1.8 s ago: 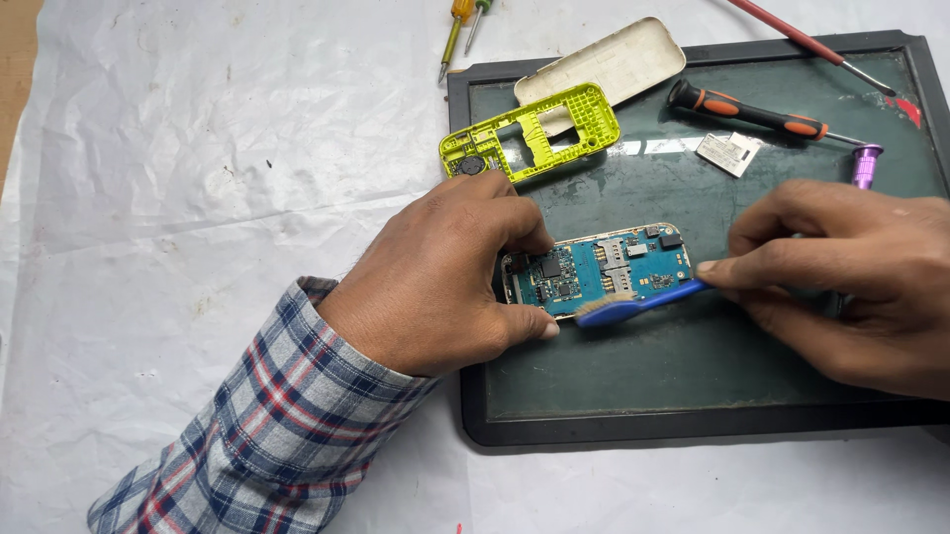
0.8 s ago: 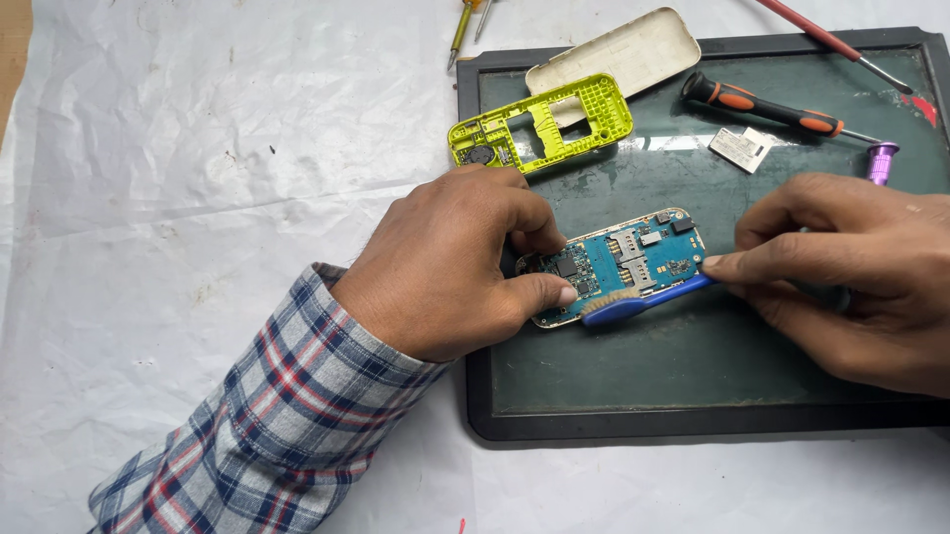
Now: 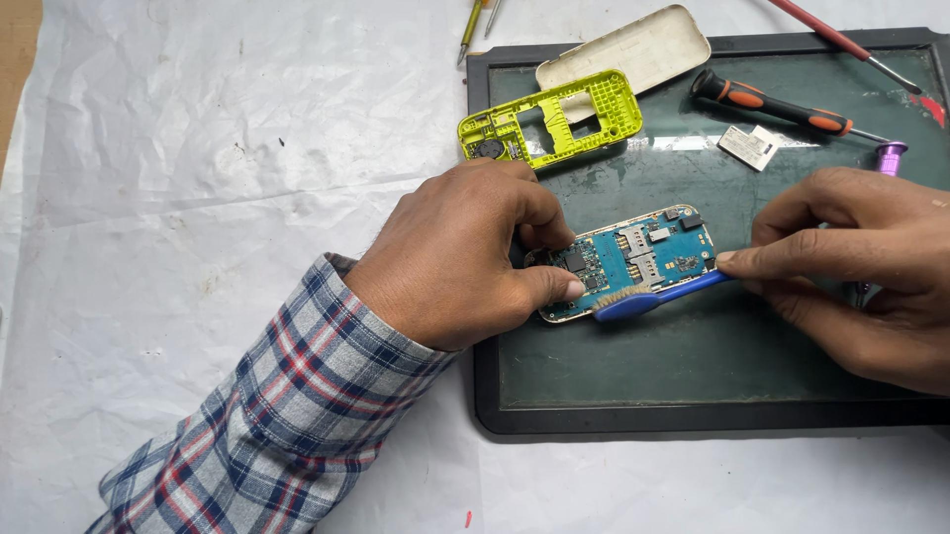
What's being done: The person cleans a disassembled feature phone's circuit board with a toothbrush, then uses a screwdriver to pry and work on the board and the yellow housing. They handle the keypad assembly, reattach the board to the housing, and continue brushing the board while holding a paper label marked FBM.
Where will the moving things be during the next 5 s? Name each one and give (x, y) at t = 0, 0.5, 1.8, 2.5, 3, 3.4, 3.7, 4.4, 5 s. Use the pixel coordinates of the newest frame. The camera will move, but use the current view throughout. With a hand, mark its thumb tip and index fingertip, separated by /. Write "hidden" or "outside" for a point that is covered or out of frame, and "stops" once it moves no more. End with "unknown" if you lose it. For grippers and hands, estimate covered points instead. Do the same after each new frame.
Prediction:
phone body with blue circuit board: (622, 264) (612, 267) (598, 266) (608, 268) (605, 268) (608, 272) (605, 270) (596, 279) (604, 297)
blue toothbrush: (732, 271) (724, 268) (808, 233) (821, 280) (767, 264) (786, 302) (865, 256) outside (943, 103)
purple precision screwdriver: (871, 242) (871, 242) (871, 242) (871, 242) (871, 242) (871, 242) (871, 242) (871, 242) (912, 234)
left hand: (576, 297)/(557, 251) (565, 297)/(544, 253) (547, 301)/(525, 263) (586, 318)/(606, 261) (592, 323)/(611, 273) (593, 317)/(608, 268) (594, 315)/(609, 250) (592, 321)/(571, 252) (597, 342)/(587, 266)
right hand: (759, 292)/(719, 269) (756, 294)/(708, 275) (828, 247)/(795, 229) (807, 333)/(777, 276) (734, 339)/(714, 273) (765, 381)/(733, 307) (835, 326)/(827, 254) (855, 190)/(877, 210) (892, 222)/(866, 251)

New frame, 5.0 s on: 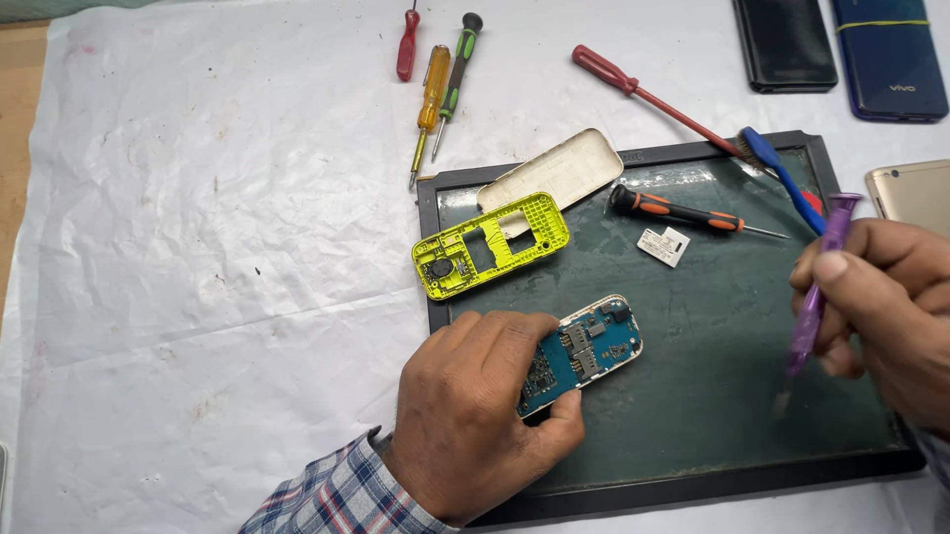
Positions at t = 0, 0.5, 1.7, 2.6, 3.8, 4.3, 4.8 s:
phone body with blue circuit board: (567, 357) (578, 376) (576, 378) (592, 362) (598, 357) stops
purple precision screwdriver: (813, 301) (743, 325) (743, 383) (729, 351) (706, 228) (702, 234) (702, 234)
black and orange screwdriver: (693, 217) (693, 217) (693, 217) (693, 217) (693, 217) (701, 191) (802, 299)
left hand: (565, 400)/(550, 331) (576, 424)/(558, 342) (575, 432)/(561, 354) (598, 440)/(567, 345) (571, 429)/(572, 356) (570, 430)/(572, 359) (584, 463)/(603, 358)
right hand: (822, 257)/(804, 282) (734, 354)/(707, 318) (673, 394)/(672, 362) (686, 358)/(670, 313) (713, 255)/(751, 228) (745, 219)/(762, 192) (749, 315)/(759, 289)

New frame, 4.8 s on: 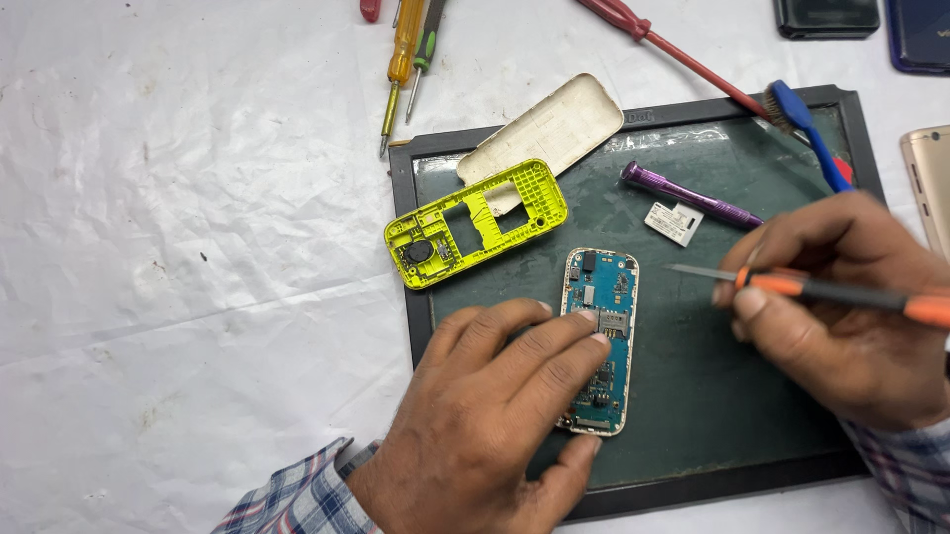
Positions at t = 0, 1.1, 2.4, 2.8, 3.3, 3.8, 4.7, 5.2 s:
phone body with blue circuit board: (597, 341) (583, 379) (592, 377) stops
black and orange screwdriver: (839, 292) (786, 363) (775, 366) (775, 364) (778, 366) (782, 363) (772, 367) (778, 360)
left hand: (576, 448)/(598, 341) (606, 486)/(577, 415) (599, 486)/(589, 408) stops
right hand: (752, 291)/(764, 263) (698, 380)/(672, 347) (663, 379)/(682, 368) stops

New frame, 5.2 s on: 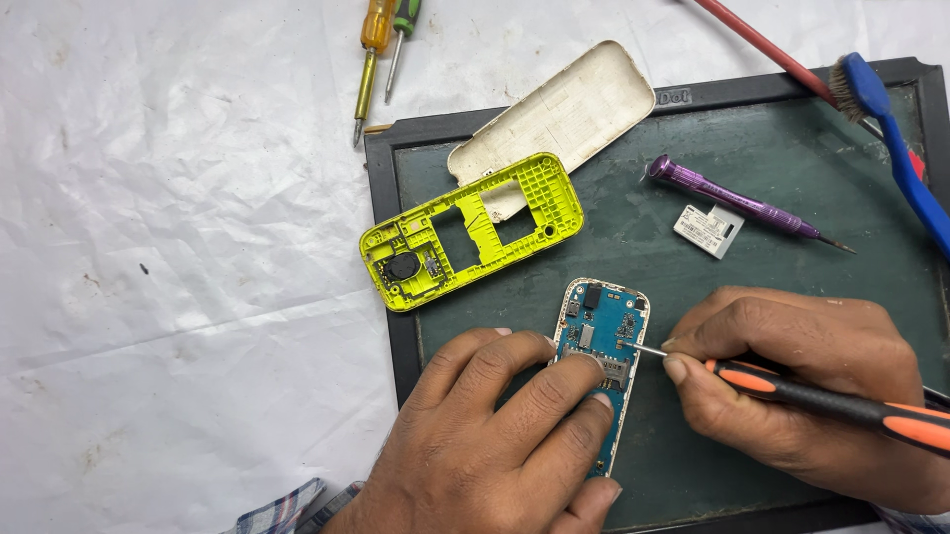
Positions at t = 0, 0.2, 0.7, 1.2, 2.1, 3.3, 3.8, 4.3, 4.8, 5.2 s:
phone body with blue circuit board: (595, 380) (594, 379) (594, 379) (593, 378) (595, 378) (594, 378) (592, 375) (586, 369) (573, 357) (565, 341)
black and orange screwdriver: (825, 402) (817, 404) (818, 402) (816, 403) (825, 405) (817, 401) (816, 399) (798, 385) (774, 361) (747, 323)
left hand: (602, 498)/(592, 415) (604, 498)/(593, 413) (598, 497)/(593, 414) (598, 497)/(592, 413) (602, 498)/(595, 415) (601, 496)/(591, 414) (600, 493)/(588, 410) (591, 483)/(590, 399) (578, 458)/(582, 378) (571, 433)/(573, 363)
right hand: (673, 374)/(688, 368) (671, 376)/(690, 370) (672, 376)/(687, 365) (671, 378)/(688, 367) (676, 376)/(689, 363) (671, 375)/(687, 367) (669, 374)/(683, 364) (657, 359)/(671, 353) (649, 344)/(657, 338) (643, 309)/(643, 302)

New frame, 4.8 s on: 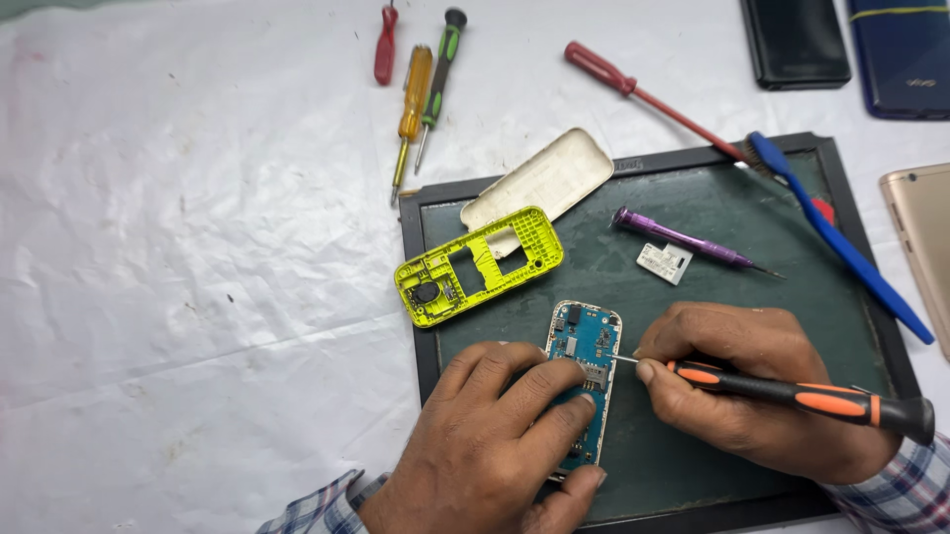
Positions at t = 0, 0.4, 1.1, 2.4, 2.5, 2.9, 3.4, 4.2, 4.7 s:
phone body with blue circuit board: (576, 389) (568, 374) stops
black and orange screwdriver: (757, 387) (733, 354) (716, 360) (722, 355) (726, 356) (722, 356) (725, 354) (738, 361) (741, 359)
left hand: (585, 486)/(584, 408) (577, 462)/(576, 394) (580, 456)/(577, 388) (584, 460)/(579, 391) (584, 458)/(579, 389) (585, 460)/(581, 391) (586, 459)/(582, 390) (587, 466)/(583, 393) (588, 469)/(582, 392)
right hand: (645, 376)/(652, 370) (638, 345)/(638, 339) (622, 354)/(624, 347) (625, 350)/(633, 344) (628, 351)/(636, 346) stops

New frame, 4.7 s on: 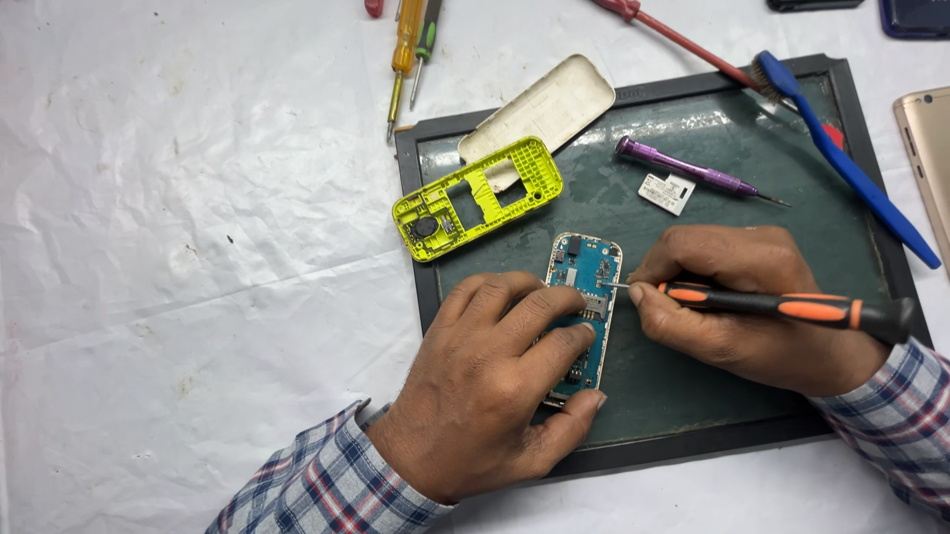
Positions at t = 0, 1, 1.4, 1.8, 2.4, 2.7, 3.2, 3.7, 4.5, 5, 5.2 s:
phone body with blue circuit board: (576, 320) (577, 320) (578, 321) (577, 326) (572, 330) (571, 345) stops
black and orange screwdriver: (744, 301) (746, 303) (780, 292) (802, 290) (796, 293) (799, 306) (800, 330) (794, 332) (808, 330) (826, 331) (828, 330)
left hand: (590, 410)/(584, 337) (590, 408)/(584, 340) (593, 411)/(586, 338) (579, 370)/(537, 330) (570, 391)/(574, 272) (581, 403)/(583, 286) stops
right hand: (635, 300)/(641, 292) (640, 299)/(645, 291) (662, 282)/(665, 281) (677, 274)/(676, 261) (678, 288)/(679, 287) (678, 305)/(679, 305) (681, 334)/(685, 329) (675, 335)/(681, 330) (688, 337)/(700, 338) (704, 344)/(723, 344) (706, 343)/(722, 344)

